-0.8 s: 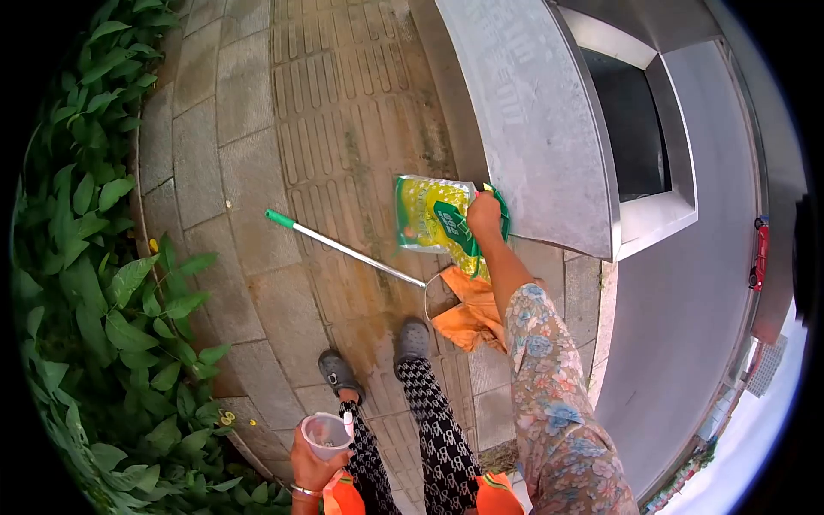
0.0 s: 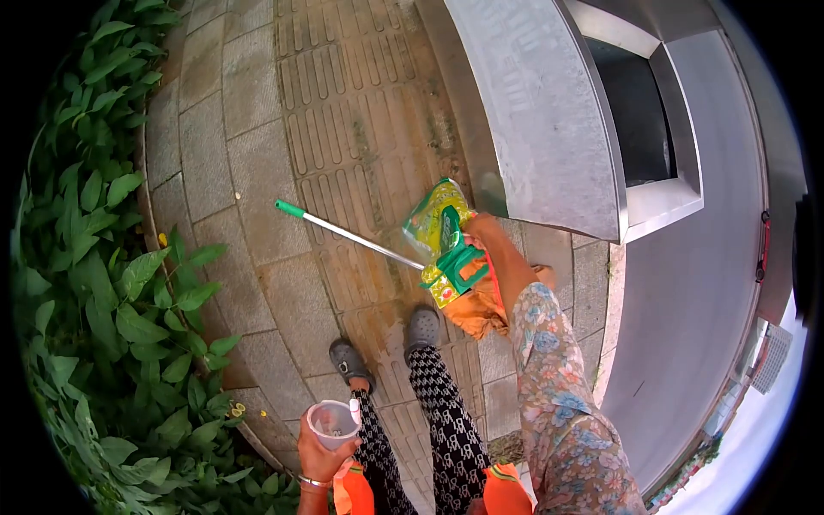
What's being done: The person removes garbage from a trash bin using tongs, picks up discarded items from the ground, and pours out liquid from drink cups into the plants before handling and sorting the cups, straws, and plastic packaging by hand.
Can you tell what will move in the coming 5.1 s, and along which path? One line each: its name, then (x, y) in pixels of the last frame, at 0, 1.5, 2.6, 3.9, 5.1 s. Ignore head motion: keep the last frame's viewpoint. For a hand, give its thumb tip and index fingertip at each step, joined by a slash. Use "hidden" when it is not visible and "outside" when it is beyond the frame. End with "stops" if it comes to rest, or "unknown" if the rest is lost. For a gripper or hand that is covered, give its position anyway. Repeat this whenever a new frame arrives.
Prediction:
green and yellow plastic bag: (444, 242) (482, 225) stops
clear plastic cup: (333, 424) hidden hidden hidden (346, 480)

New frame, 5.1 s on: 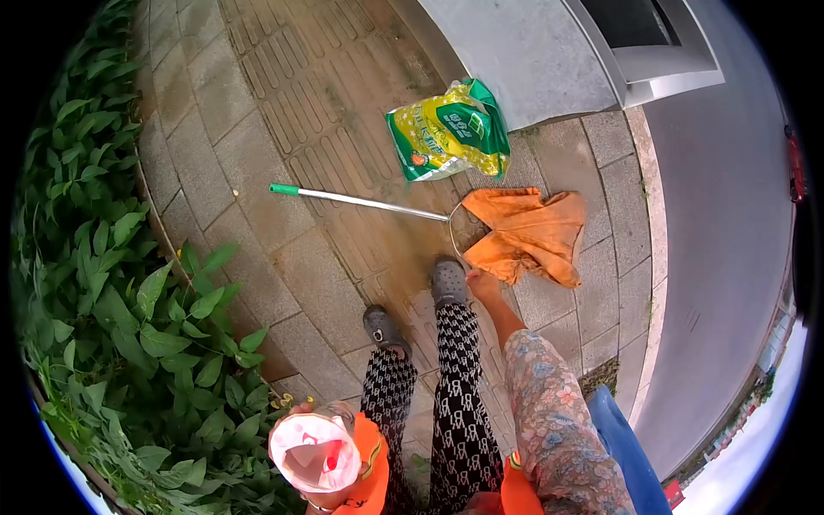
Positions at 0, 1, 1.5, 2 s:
clear plastic cup: (319, 466) outside hidden outside
white-rimmed drink cup with red straw: (314, 453) outside hidden outside
orange litter net with green-tipped metal handle: (448, 219) (506, 345) (278, 462) outside
left hand: (362, 451)/(295, 414) outside unknown
right hand: (466, 279)/(469, 278) (532, 335)/(535, 337) (295, 420)/(315, 411) (217, 429)/(225, 421)

